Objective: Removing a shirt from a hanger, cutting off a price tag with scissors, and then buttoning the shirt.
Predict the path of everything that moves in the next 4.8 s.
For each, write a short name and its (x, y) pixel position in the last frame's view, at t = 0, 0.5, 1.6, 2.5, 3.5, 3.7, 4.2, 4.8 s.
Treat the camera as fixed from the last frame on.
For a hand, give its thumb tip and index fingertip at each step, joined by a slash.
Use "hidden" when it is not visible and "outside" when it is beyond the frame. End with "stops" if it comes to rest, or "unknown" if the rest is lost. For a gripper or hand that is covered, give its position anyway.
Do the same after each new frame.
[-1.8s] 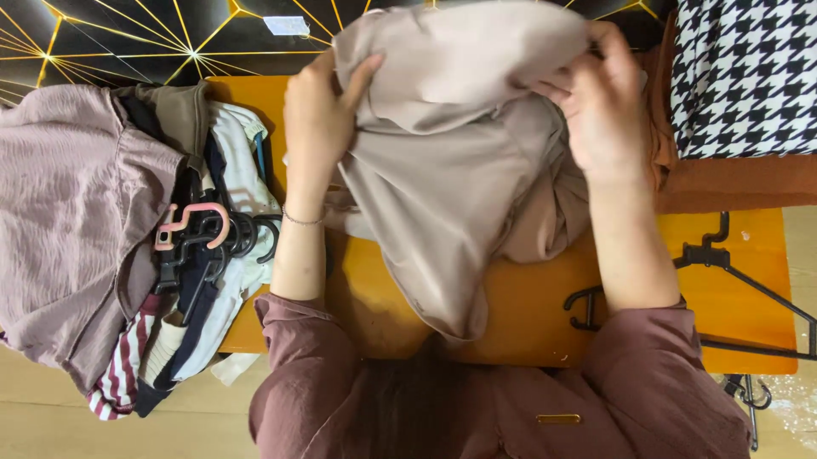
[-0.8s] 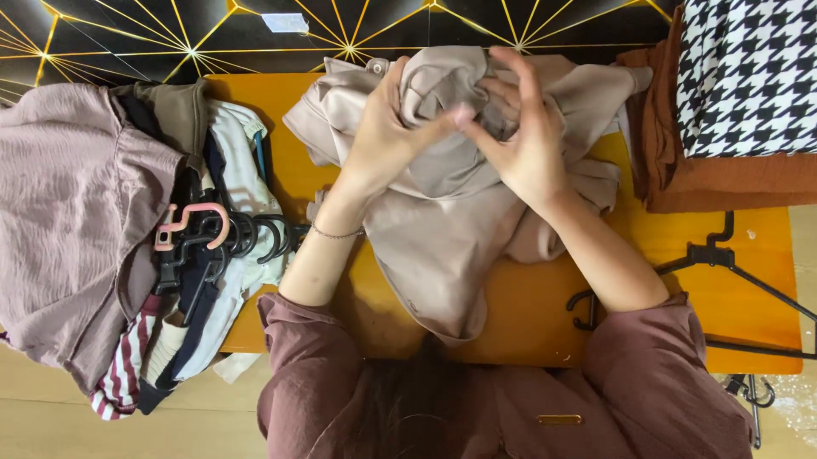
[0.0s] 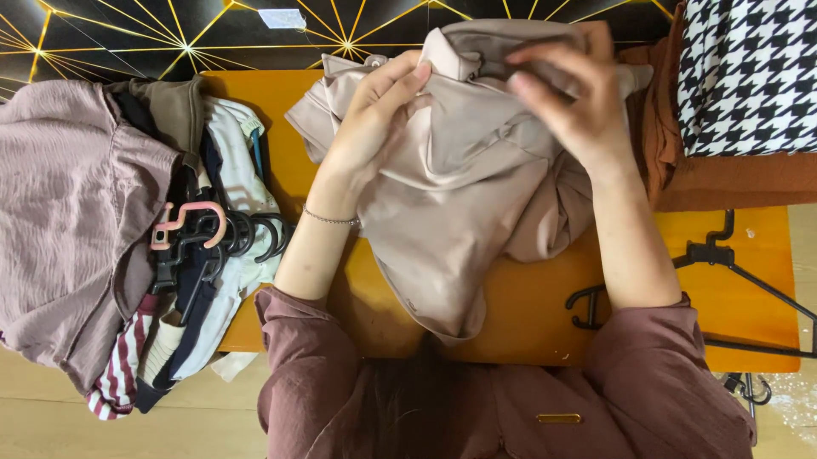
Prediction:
beige satin button-up shirt: (460, 172) (461, 167) (462, 149) (478, 147) (433, 159) (427, 157) (425, 157) (426, 147)
left hand: (423, 73)/(441, 71) (386, 50)/(385, 46) (297, 25)/(331, 22) (409, 127)/(375, 63) (319, 141)/(270, 98) (279, 119)/(253, 86) (247, 107)/(221, 87) (303, 205)/(305, 180)
right hand: (519, 83)/(513, 65) (610, 25)/(599, 18) (498, 103)/(487, 78) (478, 144)/(473, 78) (458, 223)/(441, 186) (471, 177)/(485, 165) (526, 124)/(523, 105) (558, 127)/(523, 118)

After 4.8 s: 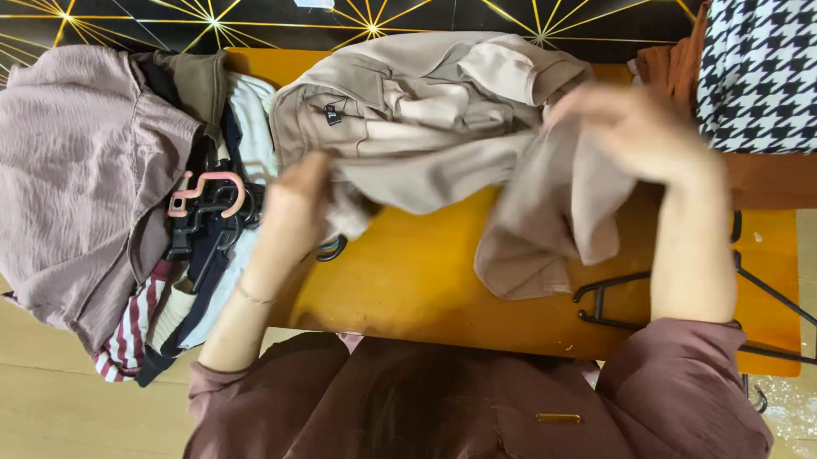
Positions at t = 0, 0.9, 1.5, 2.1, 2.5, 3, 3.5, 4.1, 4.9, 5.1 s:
beige satin button-up shirt: (453, 143) (455, 139) (471, 138) (455, 137) (454, 184) (445, 202) (448, 198) (447, 202) (453, 200) (455, 199)
left hand: (325, 194)/(329, 169) (361, 192)/(374, 166) (312, 103)/(300, 76) (400, 209)/(430, 172) (351, 253)/(362, 251) (333, 223)/(344, 183) (343, 88)/(341, 54) (349, 173)/(377, 114) (323, 174)/(306, 123) (327, 167)/(320, 118)
right hand: (590, 130)/(554, 119) (498, 252)/(477, 245) (620, 149)/(630, 97) (507, 196)/(494, 158) (509, 264)/(527, 253) (410, 117)/(406, 97) (428, 57)/(427, 49) (414, 77)/(415, 75) (425, 86)/(420, 86) (429, 90)/(423, 89)

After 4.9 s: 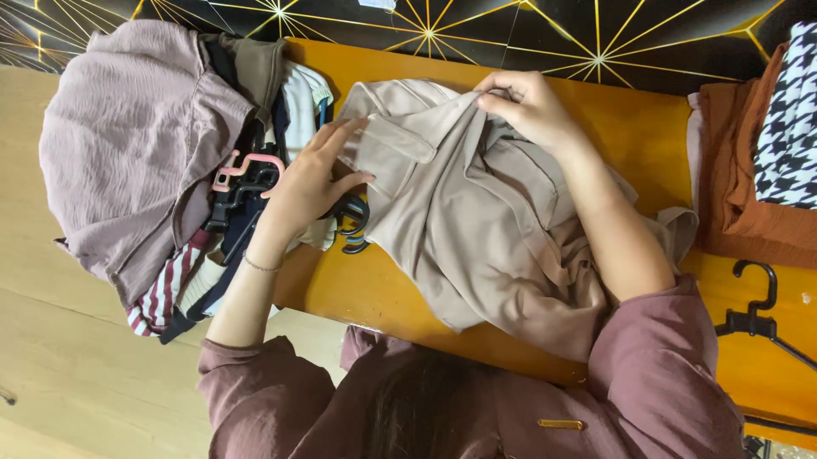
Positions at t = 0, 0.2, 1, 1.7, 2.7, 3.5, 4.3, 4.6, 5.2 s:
beige satin button-up shirt: (492, 217) (493, 216) (488, 208) (472, 217) (483, 218) (486, 210) (489, 219) (488, 213) (491, 210)
left hand: (369, 174)/(362, 122) (373, 167)/(375, 119) (352, 114)/(359, 111) (291, 67)/(286, 66) (408, 134)/(403, 123) (439, 136)/(438, 127) (451, 151)/(457, 140) (442, 133)/(444, 120) (452, 123)/(455, 112)
right hand: (479, 101)/(473, 100) (483, 105)/(476, 103) (503, 97)/(513, 107) (487, 143)/(485, 138) (513, 139)/(486, 120) (508, 90)/(496, 77) (463, 131)/(469, 112) (461, 124)/(461, 111) (462, 117)/(464, 103)

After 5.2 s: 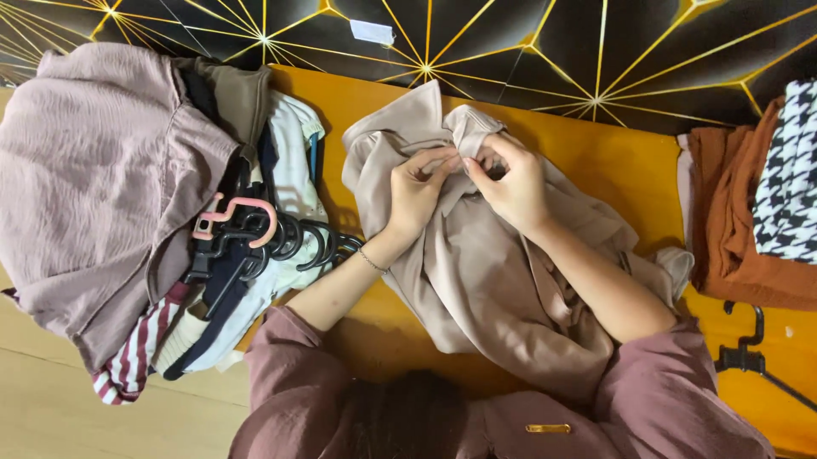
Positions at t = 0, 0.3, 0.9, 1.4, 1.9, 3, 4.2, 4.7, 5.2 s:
left hand: (452, 162)/(455, 151) (458, 164)/(460, 152) (451, 160)/(452, 150) (450, 162)/(456, 152) (449, 159)/(452, 150) (446, 163)/(449, 152) (443, 163)/(428, 145) stops

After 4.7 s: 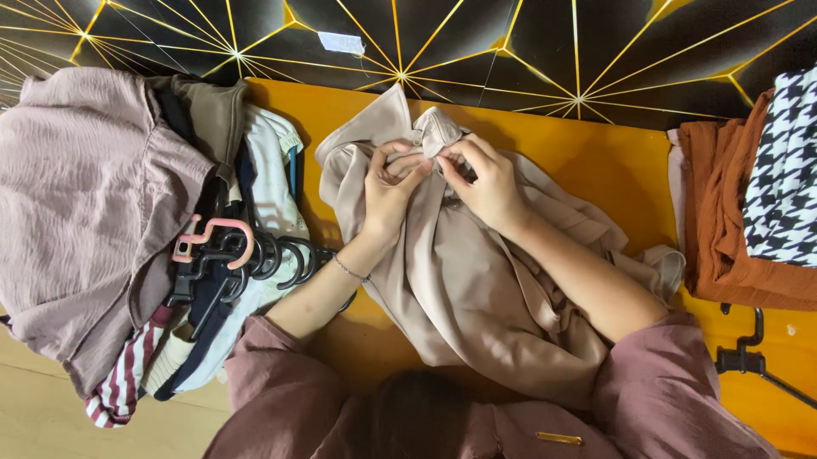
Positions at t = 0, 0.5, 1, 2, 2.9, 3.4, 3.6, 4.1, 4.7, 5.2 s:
beige satin button-up shirt: (472, 258) (473, 257) (472, 260) (473, 257) (472, 253) (473, 254) (474, 256) (475, 261) (468, 242) (501, 241)
left hand: (425, 165)/(409, 148) (422, 168)/(408, 153) (422, 170)/(406, 156) (414, 163)/(398, 158) (404, 164)/(386, 150) (453, 197)/(431, 187) (459, 213)/(448, 203) (448, 184)/(441, 174) (440, 160)/(436, 156) (523, 141)/(519, 135)
right hand: (442, 162)/(448, 153) (441, 163)/(444, 156) (442, 164)/(444, 156) (449, 157)/(445, 148) (471, 172)/(475, 160) (477, 180)/(483, 175) (481, 185)/(484, 179) (476, 180)/(474, 173) (458, 168)/(456, 163) (514, 171)/(521, 161)

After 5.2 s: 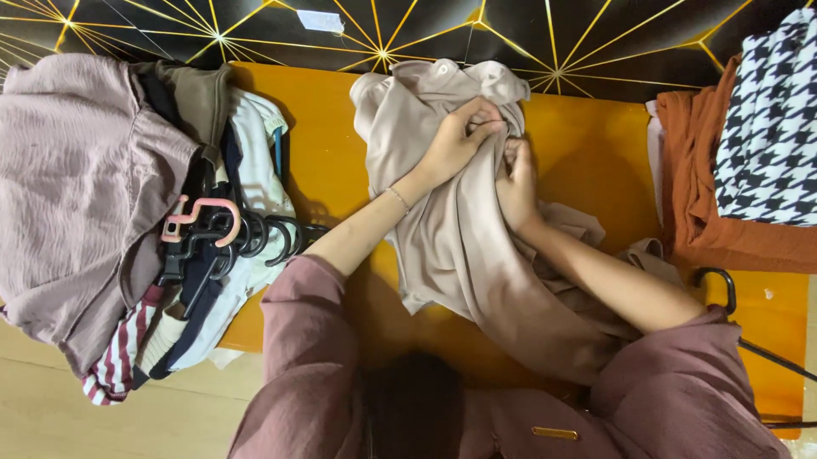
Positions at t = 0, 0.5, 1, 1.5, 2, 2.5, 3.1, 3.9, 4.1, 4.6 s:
beige satin button-up shirt: (485, 227) (473, 235) stops
left hand: (500, 126)/(497, 120) (424, 148)/(426, 140) (429, 153)/(432, 142) (427, 157)/(431, 148) (426, 159)/(432, 149) (430, 161)/(432, 153) (429, 164)/(418, 150) (435, 171)/(427, 160) (435, 161)/(425, 151) (431, 161)/(425, 149)
right hand: (496, 157)/(501, 147) (436, 144)/(440, 138) (448, 146)/(450, 138) (444, 152)/(445, 144) (447, 159)/(443, 149) (442, 165)/(441, 153) (440, 166)/(443, 157) (446, 167)/(449, 158) (447, 163)/(450, 155) (449, 161)/(449, 155)

